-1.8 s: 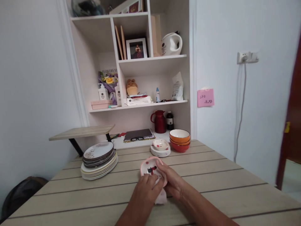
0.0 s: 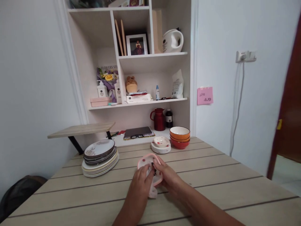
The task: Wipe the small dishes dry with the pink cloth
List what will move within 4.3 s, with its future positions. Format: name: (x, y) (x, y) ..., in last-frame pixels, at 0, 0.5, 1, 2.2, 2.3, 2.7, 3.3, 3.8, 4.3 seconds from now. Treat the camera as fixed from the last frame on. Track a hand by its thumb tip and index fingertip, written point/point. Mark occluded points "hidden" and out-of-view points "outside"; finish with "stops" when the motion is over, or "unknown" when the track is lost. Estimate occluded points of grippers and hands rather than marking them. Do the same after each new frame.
small pink-rimmed square dish with cartoon print: (150, 169) (154, 176) (147, 169) (151, 171) (150, 171) (151, 171) (150, 171) (154, 172) (153, 169)
pink cloth: (152, 189) (155, 200) (155, 193) (153, 190) (152, 190) (152, 190) (153, 186) (157, 196) (160, 191)
left hand: (148, 179)/(154, 170) (155, 188)/(159, 185) (152, 184)/(157, 176) (152, 184)/(156, 180) (151, 183)/(156, 179) (150, 183)/(155, 178) (147, 181)/(153, 175) (160, 188)/(163, 184) (158, 183)/(162, 177)
right hand: (152, 160)/(149, 157) (154, 163)/(149, 166) (153, 162)/(146, 161) (156, 159)/(148, 159) (156, 159)/(148, 159) (156, 159)/(148, 159) (156, 158)/(149, 158) (157, 158)/(153, 161) (158, 158)/(151, 156)

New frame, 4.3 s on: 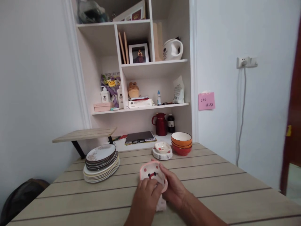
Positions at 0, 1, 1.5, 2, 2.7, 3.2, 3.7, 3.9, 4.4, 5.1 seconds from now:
small pink-rimmed square dish with cartoon print: (153, 176) (157, 177) (158, 177) (154, 175) (158, 179) (157, 181) (157, 173) (157, 172) (158, 177) (151, 187)
pink cloth: (161, 201) (160, 204) (156, 197) (157, 199) (154, 199) (151, 190) (158, 196) (160, 200) (131, 175) (148, 186)
left hand: (159, 192)/(163, 186) (158, 194)/(163, 188) (152, 186)/(156, 179) (150, 188)/(155, 181) (153, 189)/(157, 181) (149, 184)/(156, 176) (156, 194)/(163, 182) (161, 199)/(167, 186) (133, 171)/(133, 169) (141, 189)/(148, 175)
right hand: (159, 166)/(152, 163) (158, 165)/(154, 163) (159, 164)/(157, 164) (162, 161)/(154, 162) (160, 165)/(154, 165) (157, 166)/(154, 167) (160, 164)/(155, 159) (161, 163)/(156, 159) (161, 164)/(160, 163) (153, 169)/(149, 173)

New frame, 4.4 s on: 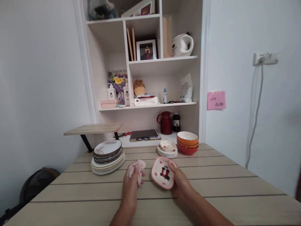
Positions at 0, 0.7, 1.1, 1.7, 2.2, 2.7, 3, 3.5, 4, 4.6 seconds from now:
small pink-rimmed square dish with cartoon print: (164, 173) (157, 182) (159, 179) (159, 179) (161, 176) (156, 182) (156, 182) (160, 181) stops
pink cloth: (137, 169) (153, 181) (160, 187) (157, 183) (157, 184) (154, 181) (160, 189) (154, 180) (154, 181) (163, 194)
left hand: (139, 165)/(139, 164) (147, 183)/(153, 171) (158, 189)/(165, 177) (155, 182)/(159, 173) (148, 185)/(154, 174) (147, 186)/(152, 172) (158, 191)/(166, 181) (151, 182)/(157, 181) (144, 182)/(151, 173) (161, 191)/(168, 187)
right hand: (167, 161)/(165, 160) (159, 165)/(154, 168) (161, 162)/(156, 166) (161, 163)/(156, 166) (163, 161)/(157, 163) (158, 166)/(152, 169) (160, 164)/(155, 170) (164, 162)/(158, 167) (161, 164)/(155, 170) (161, 163)/(155, 169)

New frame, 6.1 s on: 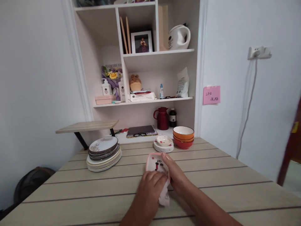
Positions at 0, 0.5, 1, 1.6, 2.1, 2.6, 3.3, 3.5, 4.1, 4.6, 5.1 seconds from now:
small pink-rimmed square dish with cartoon print: (158, 169) (158, 169) (156, 169) (157, 164) (158, 169) (157, 165) (152, 165) (157, 166) (155, 166) (157, 167) (153, 165)
pink cloth: (164, 195) (164, 196) (161, 192) (160, 192) (156, 189) (162, 196) (162, 192) (162, 195) (162, 192) (163, 194) (161, 192)
left hand: (165, 188)/(169, 179) (166, 189)/(169, 178) (158, 180)/(161, 177) (160, 181)/(166, 173) (156, 181)/(161, 175) (162, 187)/(166, 175) (157, 180)/(163, 172) (161, 183)/(166, 175) (158, 182)/(163, 175) (164, 186)/(169, 176) (157, 182)/(162, 174)
right hand: (163, 152)/(157, 155) (162, 152)/(157, 155) (162, 154)/(156, 152) (159, 157)/(155, 150) (160, 160)/(156, 158) (159, 162)/(155, 150) (156, 159)/(150, 158) (161, 153)/(156, 155) (160, 159)/(154, 155) (158, 159)/(153, 156) (163, 159)/(150, 164)

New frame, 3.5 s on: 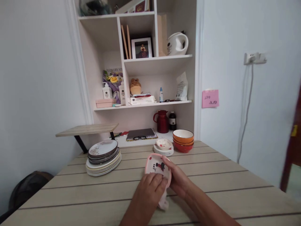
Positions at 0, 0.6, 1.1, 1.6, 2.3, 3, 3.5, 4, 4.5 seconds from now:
pink cloth: (163, 200) (163, 197) (165, 200) (163, 197) (161, 201) (160, 191) (157, 194) (162, 198) (162, 201)
left hand: (163, 188)/(167, 180) (159, 186)/(164, 179) (165, 191)/(170, 181) (158, 186)/(163, 178) (161, 188)/(167, 180) (156, 184)/(163, 177) (158, 184)/(160, 181) (161, 185)/(164, 181) (163, 190)/(167, 183)
right hand: (162, 157)/(156, 158) (161, 163)/(155, 159) (159, 163)/(154, 160) (163, 163)/(151, 168) (162, 161)/(156, 158) (158, 161)/(154, 156) (160, 158)/(156, 160) (158, 163)/(153, 170) (162, 156)/(155, 157)

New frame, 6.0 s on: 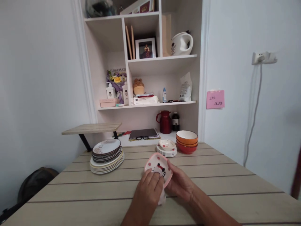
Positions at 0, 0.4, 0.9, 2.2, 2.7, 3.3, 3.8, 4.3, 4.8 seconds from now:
small pink-rimmed square dish with cartoon print: (159, 170) (160, 174) (160, 178) (158, 179) (158, 178) (159, 172) (161, 174) (159, 173) (157, 174)
pink cloth: (162, 196) (165, 202) (160, 194) (159, 194) (160, 194) (165, 201) (163, 200) (168, 199) (166, 198)
left hand: (160, 186)/(165, 180) (164, 189)/(170, 182) (159, 183)/(161, 175) (157, 189)/(162, 178) (158, 187)/(161, 178) (160, 191)/(167, 181) (163, 189)/(168, 185) (165, 187)/(170, 180) (166, 191)/(168, 183)
right hand: (166, 161)/(158, 161) (164, 160)/(158, 165) (162, 163)/(157, 166) (159, 166)/(156, 165) (160, 168)/(155, 166) (164, 162)/(160, 156) (167, 160)/(160, 162) (162, 167)/(161, 175) (159, 168)/(161, 175)

